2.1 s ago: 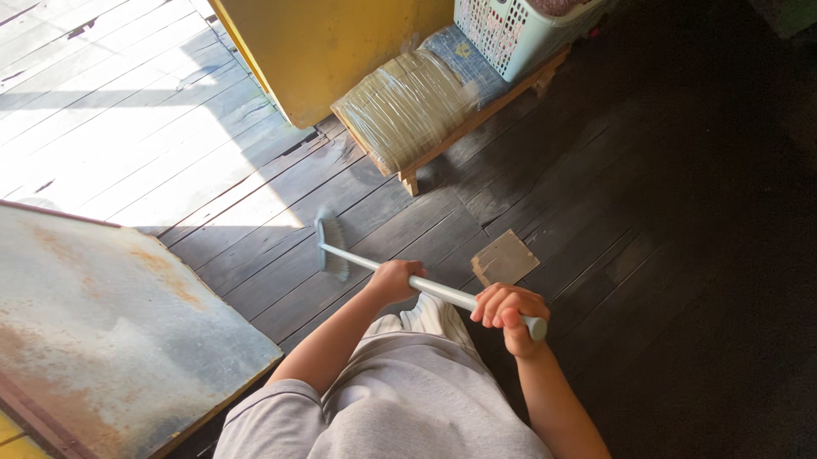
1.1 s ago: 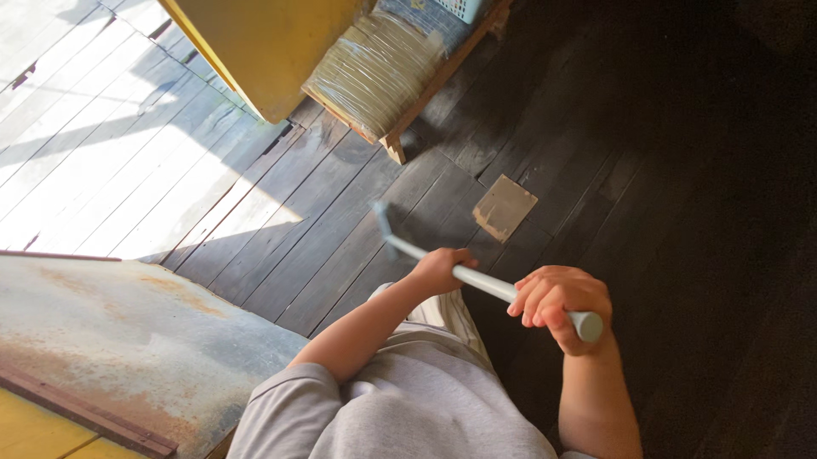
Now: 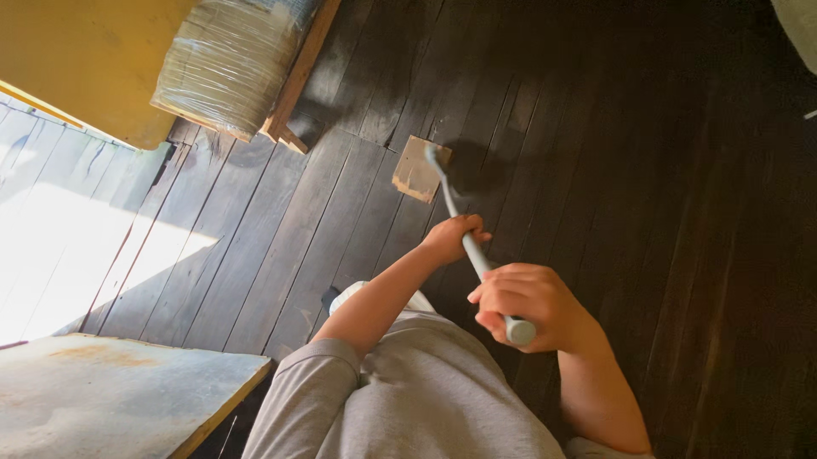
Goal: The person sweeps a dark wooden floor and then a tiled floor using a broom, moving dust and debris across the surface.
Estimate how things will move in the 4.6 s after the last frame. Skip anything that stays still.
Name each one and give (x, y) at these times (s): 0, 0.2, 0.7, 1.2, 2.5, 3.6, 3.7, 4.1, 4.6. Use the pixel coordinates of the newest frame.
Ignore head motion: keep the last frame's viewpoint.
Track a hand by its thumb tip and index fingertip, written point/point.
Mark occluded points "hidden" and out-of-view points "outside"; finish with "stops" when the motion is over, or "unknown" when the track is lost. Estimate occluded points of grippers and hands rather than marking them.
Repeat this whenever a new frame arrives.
grey long-handled broom: (470, 245) (461, 269) (366, 277) (531, 287) (366, 326) (344, 356) (358, 373) (349, 359) (321, 336)
left hand: (492, 238)/(475, 235) (466, 263)/(453, 262) (362, 277)/(355, 271) (543, 273)/(518, 273) (406, 293)/(392, 294) (384, 322)/(368, 321) (408, 329)/(387, 327) (372, 337)/(372, 327) (320, 329)/(322, 316)
right hand: (481, 313)/(499, 312) (555, 305)/(555, 320) (453, 278)/(449, 289) (624, 368)/(614, 366) (412, 424)/(423, 423) outside outside (415, 423)/(414, 429) (409, 344)/(398, 354)

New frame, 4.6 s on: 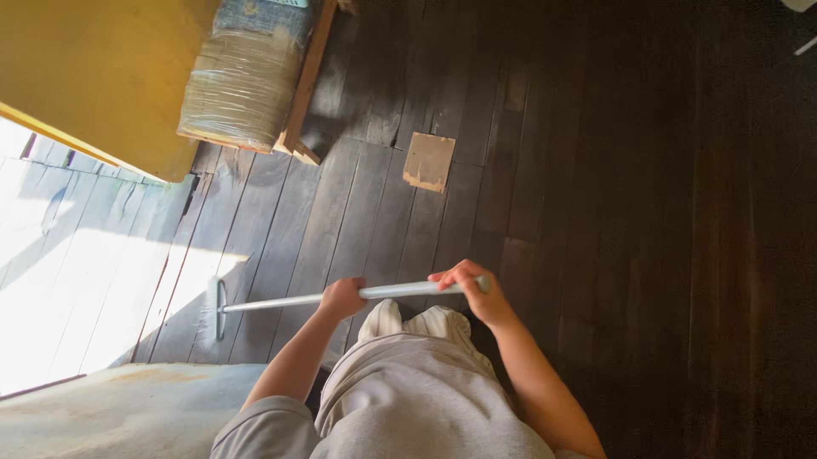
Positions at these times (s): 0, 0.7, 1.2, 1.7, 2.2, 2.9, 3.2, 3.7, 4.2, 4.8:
grey long-handled broom: (370, 293) (483, 256) (600, 241) (613, 226) (645, 222) (741, 242) (771, 257) (796, 241) (803, 212) outside
left hand: (365, 298)/(365, 287) (471, 266)/(471, 256) (572, 258)/(569, 240) (573, 176)/(578, 139) (589, 192)/(588, 151) (649, 215)/(655, 172) (676, 220)/(688, 178) (712, 198)/(731, 157) (724, 170)/(752, 133) (762, 171)/(791, 136)
right hand: (457, 272)/(448, 285) (567, 238)/(564, 247) (683, 209)/(667, 239) (647, 195)/(643, 203) (698, 185)/(682, 205) (808, 199)/(787, 214) outside outside outside outside

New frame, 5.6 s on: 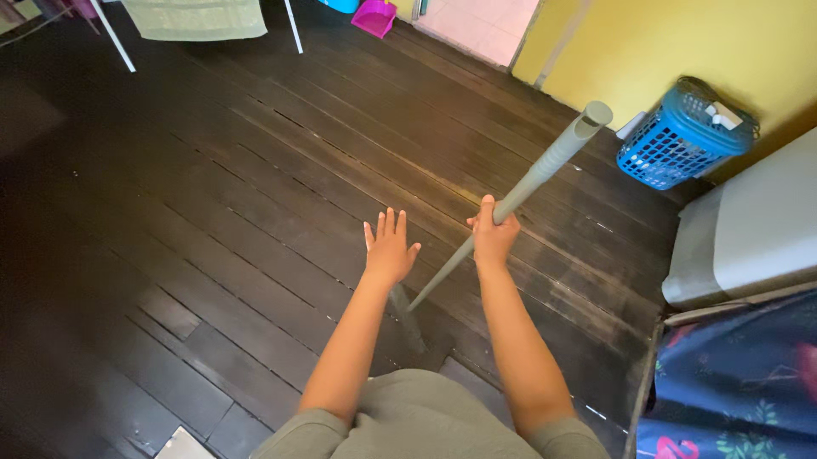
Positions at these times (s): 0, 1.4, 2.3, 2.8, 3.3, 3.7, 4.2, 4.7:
grey long-handled broom: (468, 245) (421, 121) (462, 53) (476, 42) (464, 14) outside outside outside
left hand: (416, 246)/(399, 211) (380, 133)/(371, 102) (426, 73)/(415, 46) (441, 58)/(431, 34) (435, 26)/(429, 3) (421, 8)/outside outside outside
right hand: (488, 197)/(483, 217) (449, 80)/(441, 96) (478, 17)/(472, 34) (491, 7)/(486, 24) outside outside outside outside

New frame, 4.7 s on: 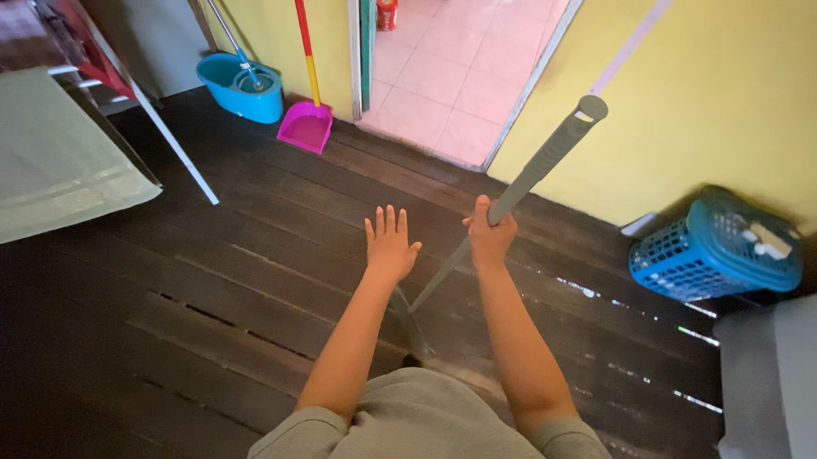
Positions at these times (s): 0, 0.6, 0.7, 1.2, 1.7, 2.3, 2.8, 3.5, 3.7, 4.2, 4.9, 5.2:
grey long-handled broom: (465, 247) (496, 199) (497, 193) (472, 150) (448, 106) (466, 60) (492, 41) (493, 12) outside outside outside outside
left hand: (417, 243)/(400, 209) (446, 204)/(430, 172) (447, 198)/(431, 166) (429, 150)/(418, 119) (409, 123)/(399, 95) (430, 81)/(419, 55) (456, 62)/(445, 38) (461, 27)/(453, 5) (455, 11)/outside outside outside outside
right hand: (483, 196)/(477, 220) (511, 157)/(506, 175) (512, 149)/(508, 166) (491, 101)/(485, 118) (472, 67)/(465, 83) (482, 23)/(478, 39) (505, 6)/(501, 20) outside outside outside outside outside

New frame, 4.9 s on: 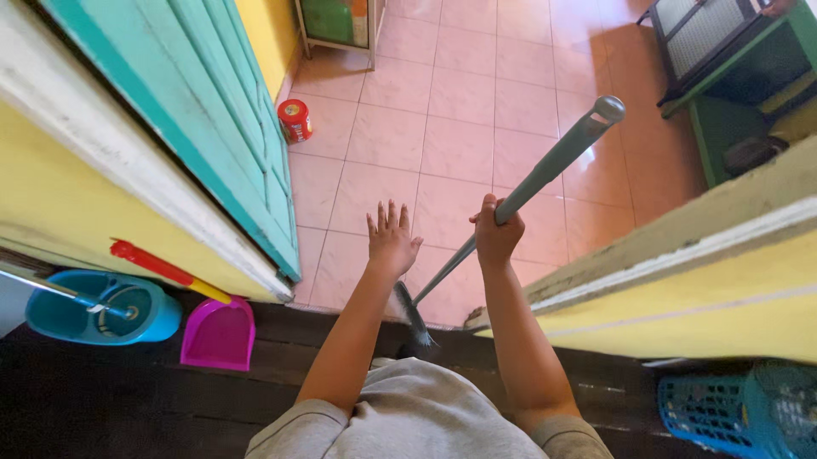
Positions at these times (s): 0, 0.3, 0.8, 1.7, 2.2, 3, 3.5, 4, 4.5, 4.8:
grey long-handled broom: (470, 245) (487, 216) (495, 175) (469, 73) (472, 50) (515, 6) outside outside outside outside
left hand: (420, 239)/(402, 204) (437, 216)/(419, 183) (447, 181)/(432, 150) (428, 94)/(419, 64) (430, 76)/(420, 48) (475, 27)/(463, 2) (484, 13)/outside outside outside outside
right hand: (489, 196)/(486, 214) (504, 171)/(503, 191) (512, 132)/(509, 146) (492, 38)/(486, 54) (495, 15)/(490, 29) outside outside outside outside outside

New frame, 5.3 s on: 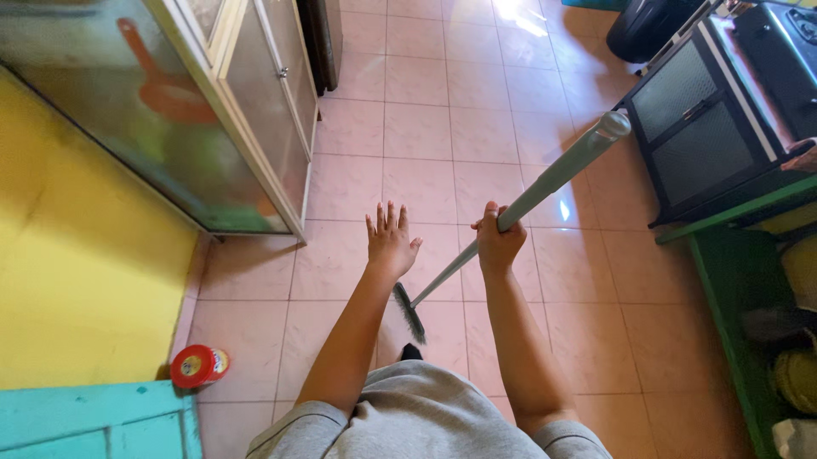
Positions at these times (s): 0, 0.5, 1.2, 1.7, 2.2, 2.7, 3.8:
grey long-handled broom: (472, 249) (498, 211) (471, 132) (451, 84) (465, 36) (487, 16) outside
left hand: (420, 240)/(402, 206) (442, 209)/(424, 177) (426, 131)/(412, 102) (407, 105)/(395, 77) (422, 62)/(408, 37) (446, 39)/(431, 15) outside
right hand: (492, 202)/(490, 226) (514, 166)/(512, 185) (486, 88)/(484, 103) (472, 49)/(469, 68) outside/(480, 18) outside outside

